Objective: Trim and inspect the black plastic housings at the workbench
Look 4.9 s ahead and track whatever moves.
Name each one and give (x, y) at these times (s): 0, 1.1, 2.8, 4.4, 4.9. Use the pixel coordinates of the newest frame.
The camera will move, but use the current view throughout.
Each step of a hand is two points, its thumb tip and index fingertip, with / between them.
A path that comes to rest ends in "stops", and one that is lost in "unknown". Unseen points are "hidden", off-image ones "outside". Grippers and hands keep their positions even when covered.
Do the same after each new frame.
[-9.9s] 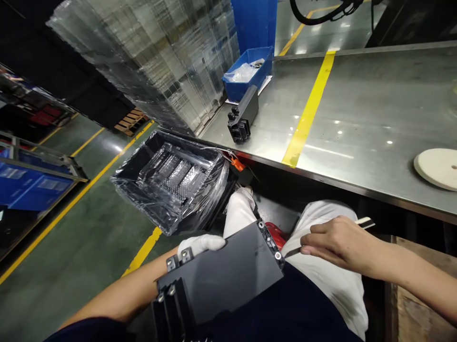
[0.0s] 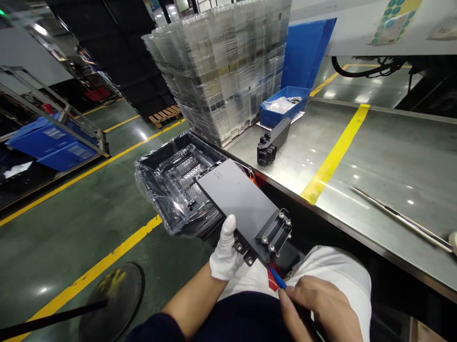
black plastic housing: hidden (246, 212) (256, 221) hidden (258, 213)
blue pen-shaped deburring tool: (293, 300) (300, 284) (368, 296) hidden (335, 293)
right hand: (283, 285)/(280, 297) (288, 271)/(285, 284) (337, 270)/(344, 282) unknown

